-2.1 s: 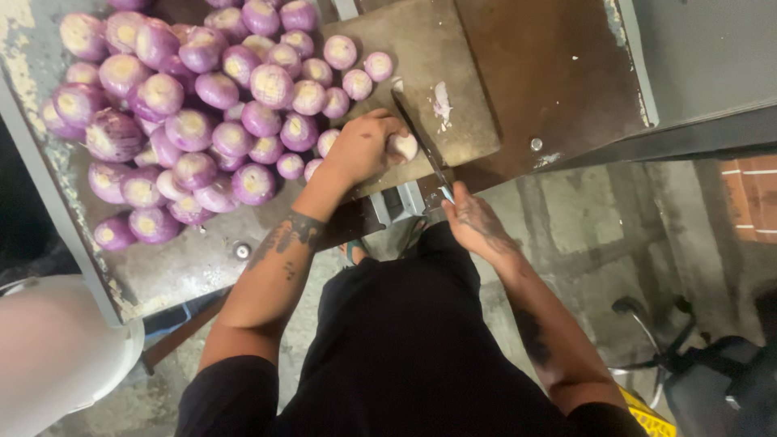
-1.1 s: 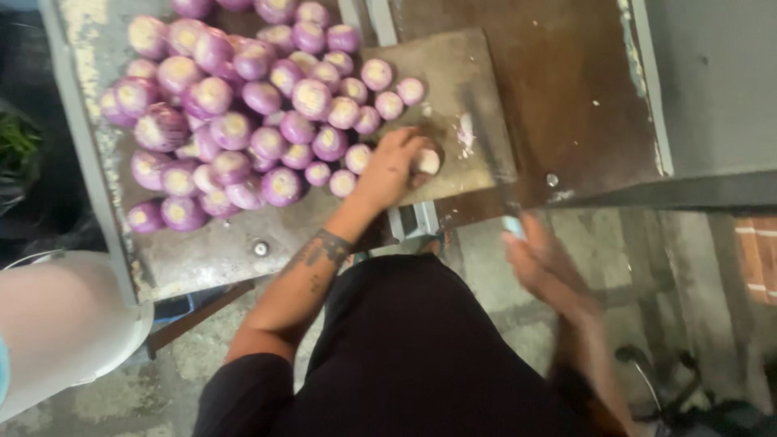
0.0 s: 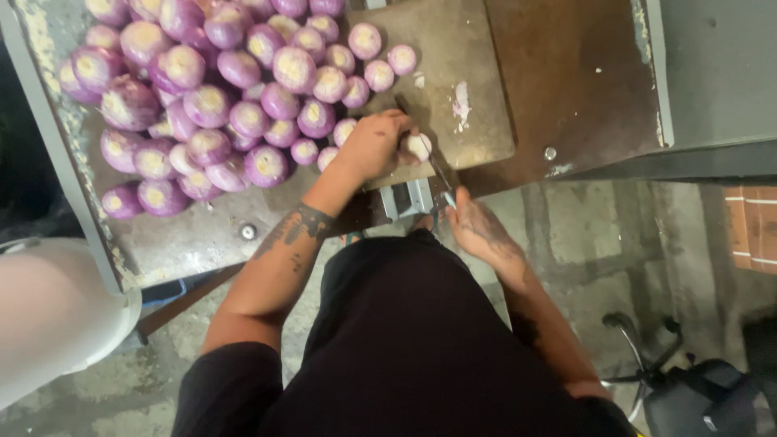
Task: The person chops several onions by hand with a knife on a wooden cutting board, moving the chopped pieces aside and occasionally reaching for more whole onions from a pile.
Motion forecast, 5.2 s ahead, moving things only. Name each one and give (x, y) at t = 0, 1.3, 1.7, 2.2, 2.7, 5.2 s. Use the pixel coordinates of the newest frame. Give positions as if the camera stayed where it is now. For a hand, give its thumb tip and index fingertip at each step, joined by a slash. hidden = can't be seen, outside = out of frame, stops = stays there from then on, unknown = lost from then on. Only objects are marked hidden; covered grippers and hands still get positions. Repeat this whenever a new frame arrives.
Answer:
long knife with light blue handle: (431, 158) (438, 157) (447, 176) (489, 149) (441, 140) (514, 69)
left hand: (415, 163)/(411, 134) (410, 162)/(409, 133) (413, 160)/(407, 132) (425, 160)/(428, 124) (413, 162)/(411, 128) (12, 308)/outside
right hand: (453, 204)/(461, 218) (463, 211)/(471, 209) (466, 219)/(473, 217) (493, 213)/(491, 205) (456, 202)/(465, 208) (489, 155)/(492, 154)

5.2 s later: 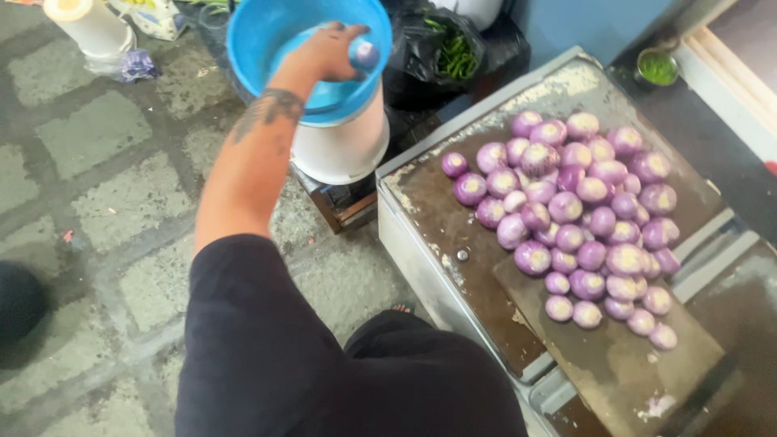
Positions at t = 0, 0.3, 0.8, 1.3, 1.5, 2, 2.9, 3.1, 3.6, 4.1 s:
long knife with light blue handle: (697, 401) (664, 400) (629, 403) outside outside outside (620, 414) (622, 417) (619, 429) (617, 410)
small pale peeled onion: hidden hidden hidden (635, 352) (620, 359) (606, 352) hidden hidden hidden hidden
small purple peeled onion: (363, 53) (379, 49) (548, 146) (678, 379) (655, 383) (640, 376) (633, 381) (633, 381) (633, 381) (620, 384)
left hand: (362, 81)/(366, 26) (376, 71)/(382, 39) (511, 166)/(556, 136) (656, 378)/(677, 364) (632, 385)/(655, 367) (616, 381)/(641, 362) (608, 359)/(645, 351) (600, 366)/(648, 351) (602, 380)/(638, 365) (609, 384)/(634, 382)
right hand: (603, 408)/(602, 410) (604, 393)/(602, 395) (588, 428)/(585, 428) outside outside outside outside outside outside outside

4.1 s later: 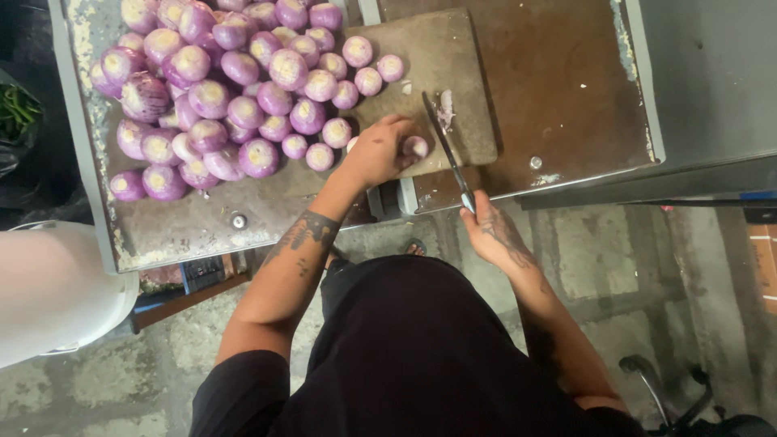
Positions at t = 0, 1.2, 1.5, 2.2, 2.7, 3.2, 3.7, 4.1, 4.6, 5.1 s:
long knife with light blue handle: (448, 153) (426, 158) (418, 147) (448, 156) (432, 174) (436, 177) (432, 147) (436, 167) (417, 144) (443, 160)
left hand: (411, 157)/(416, 134) (414, 162)/(412, 142) (410, 155)/(408, 138) (403, 169)/(406, 141) (409, 166)/(412, 146) (412, 167)/(407, 146) (419, 163)/(408, 136) (406, 164)/(403, 143) (407, 161)/(402, 136) (414, 158)/(417, 131)
right hand: (462, 210)/(469, 205) (449, 207)/(458, 206) (438, 196)/(450, 193) (467, 216)/(476, 212) (443, 213)/(455, 211) (461, 223)/(467, 219) (452, 204)/(462, 201) (460, 216)/(468, 210) (444, 197)/(454, 195) (466, 214)/(469, 208)

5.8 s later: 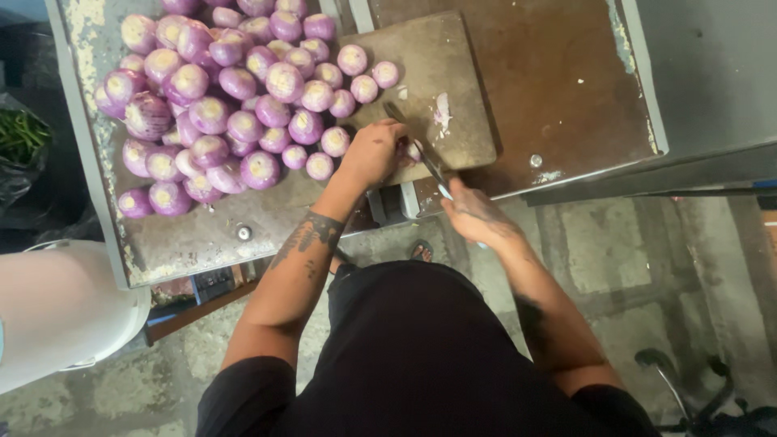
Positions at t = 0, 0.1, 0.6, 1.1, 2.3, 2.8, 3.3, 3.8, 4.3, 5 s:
long knife with light blue handle: (424, 157) (441, 171) (419, 146) (507, 158) (426, 157) (436, 176) (454, 159) (431, 152) (424, 157) (425, 142)
small pale peeled onion: (352, 151) (352, 151) (352, 151) (352, 151) (412, 153) (416, 155) (412, 145) stops
small purple peeled onion: (412, 151) (413, 149) (414, 143) (375, 108) (366, 115) stops
left hand: (408, 158)/(404, 143) (407, 156)/(403, 142) (411, 157)/(400, 138) (369, 132)/(370, 107) (405, 157)/(408, 145) (407, 162)/(409, 143) (416, 164)/(420, 138) (403, 157)/(407, 138) stops
right hand: (444, 201)/(454, 205) (464, 212)/(472, 214) (445, 190)/(452, 191) (508, 216)/(508, 216) (447, 203)/(458, 205) (454, 212)/(463, 208) (468, 201)/(475, 214) (451, 201)/(460, 200) (450, 207)/(460, 207) (446, 199)/(456, 201)

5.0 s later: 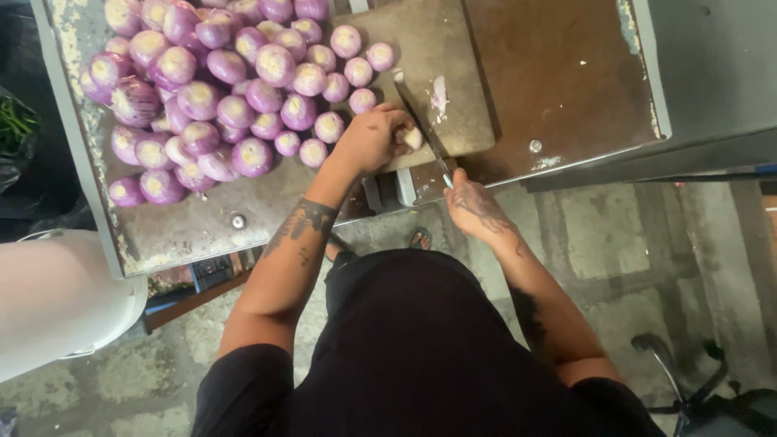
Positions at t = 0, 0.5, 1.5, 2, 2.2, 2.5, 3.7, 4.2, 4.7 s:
long knife with light blue handle: (425, 135) (436, 170) (442, 151) (430, 159) (451, 119) (510, 136) hidden (388, 113) (606, 125)
small pale peeled onion: (412, 137) (414, 145) (416, 141) (423, 147) (409, 139) (494, 167) stops
left hand: (408, 153)/(408, 130) (411, 157)/(405, 133) (412, 155)/(410, 133) (420, 162)/(417, 139) (407, 154)/(400, 127) (368, 199)/(352, 174) outside (65, 350)/(33, 339) (79, 254)/(37, 239)
right hand: (445, 192)/(456, 195) (456, 211)/(456, 204) (465, 206)/(475, 205) (440, 204)/(453, 204) (473, 191)/(477, 190) (505, 196)/(505, 193) (348, 138)/(364, 163) (381, 143)/(386, 151) (536, 190)/(546, 190)

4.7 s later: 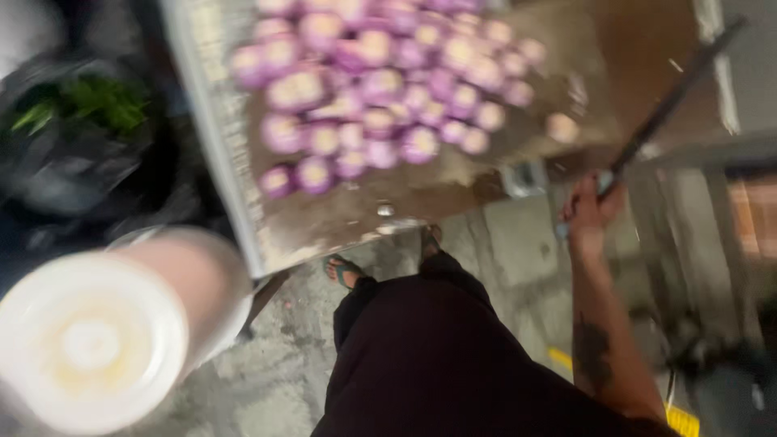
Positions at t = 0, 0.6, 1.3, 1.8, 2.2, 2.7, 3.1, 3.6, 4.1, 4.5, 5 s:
long knife with light blue handle: (656, 121) (603, 112) (628, 106) (675, 162) (648, 158) (610, 141) (586, 156) (581, 160) (566, 174) (567, 180) (553, 158)
onion peel scraps: (481, 102) (481, 102) (481, 102) (481, 102) (481, 102) (546, 133) (546, 142) (539, 151) (544, 148) (547, 146) (550, 144)
left hand: (96, 261)/(43, 243) (392, 212)/(368, 200) (443, 207)/(433, 191) (512, 120)/(513, 95) (498, 116)/(502, 88) (554, 137)/(562, 106) (546, 138)/(560, 124) (542, 142)/(541, 142) (543, 140)/(538, 143) (544, 141)/(541, 140) (545, 140)/(547, 140)
right hand: (590, 178)/(596, 178) (578, 154)/(586, 138) (587, 165)/(605, 148) (615, 208)/(630, 198) (606, 217)/(613, 209) (610, 196)/(603, 185) (597, 210)/(597, 202) (593, 204)/(595, 200) (588, 215)/(590, 211) (581, 219)/(586, 213) (568, 207)/(573, 202)

